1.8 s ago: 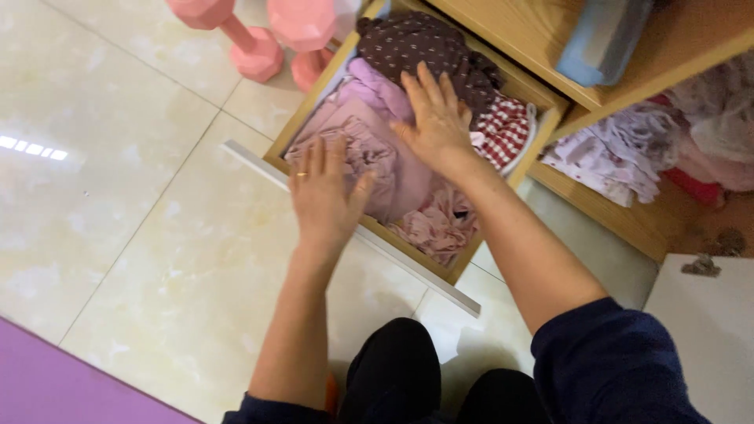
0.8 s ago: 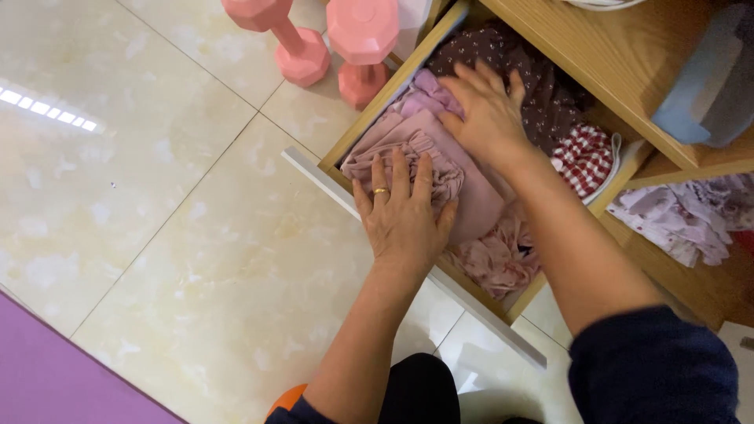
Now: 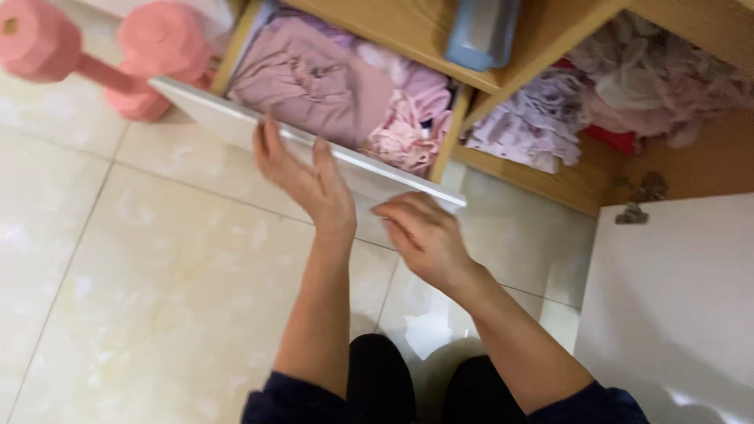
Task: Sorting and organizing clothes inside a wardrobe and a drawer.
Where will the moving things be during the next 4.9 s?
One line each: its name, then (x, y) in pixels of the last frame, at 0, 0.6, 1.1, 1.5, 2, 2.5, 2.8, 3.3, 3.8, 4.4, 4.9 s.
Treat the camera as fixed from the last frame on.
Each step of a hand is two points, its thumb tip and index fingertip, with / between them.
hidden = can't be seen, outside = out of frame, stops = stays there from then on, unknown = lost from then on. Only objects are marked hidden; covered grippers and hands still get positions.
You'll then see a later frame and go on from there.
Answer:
wooden drawer with white front: (304, 155) (352, 76) (386, 74) (412, 85) stops
pile of lavender patterned clothes: (533, 120) (533, 120) (533, 120) (533, 120) (533, 120) (530, 114) (532, 137) (527, 125) (525, 113) (540, 134) (540, 134)
left hand: (324, 135)/(273, 113) (413, 116)/(381, 92) (472, 140)/(436, 104) (506, 199)/(491, 166) (477, 225)/(467, 200) (468, 230)/(458, 207) (456, 228)/(446, 201) (435, 243)/(443, 208) (434, 236)/(442, 209) (453, 242)/(442, 204) (673, 202)/(650, 153)
right hand: (391, 216)/(382, 203) (422, 176)/(420, 154) (502, 181)/(503, 163) (512, 200)/(518, 179) (497, 173)/(506, 127) (502, 163)/(508, 130) (516, 176)/(508, 164) (506, 174)/(506, 150) (508, 171)/(510, 132) (581, 204)/(590, 177) outside

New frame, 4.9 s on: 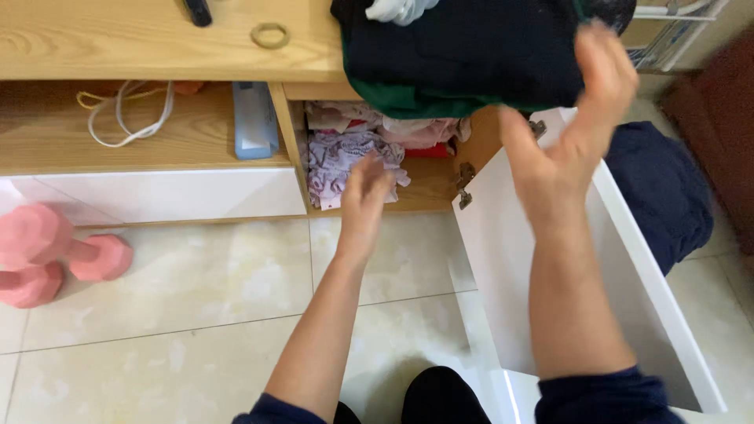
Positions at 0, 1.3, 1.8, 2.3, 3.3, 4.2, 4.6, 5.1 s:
stack of folded black and green clothes: (477, 49) (471, 48) (439, 33) (463, 7) (480, 14) (365, 280) stops
small white mesh bundle: (401, 9) (401, 9) (401, 9) (401, 9) outside (335, 294) (342, 286) (386, 247)
right hand: (516, 110)/(580, 53) (513, 74)/(516, 33) (488, 55)/(510, 31) (486, 59)/outside (514, 74)/(509, 32) (403, 313)/(398, 293) (365, 293)/(375, 266) (397, 262)/(401, 246)

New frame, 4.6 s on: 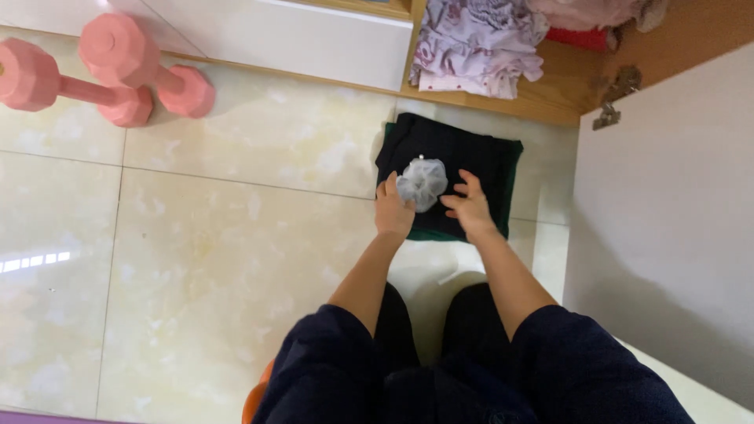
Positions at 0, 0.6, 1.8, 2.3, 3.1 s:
stack of folded black and green clothes: (451, 179) (451, 179) (450, 205) (591, 175) hidden
small white mesh bundle: (422, 184) (481, 153) (581, 71) stops
left hand: (410, 202)/(394, 172) (416, 182)/(421, 176) (418, 213)/(419, 195) (556, 213)/(524, 148) unknown
right hand: (444, 198)/(461, 171) (488, 172)/(498, 155) (481, 228)/(495, 212) (642, 246)/(642, 205) unknown

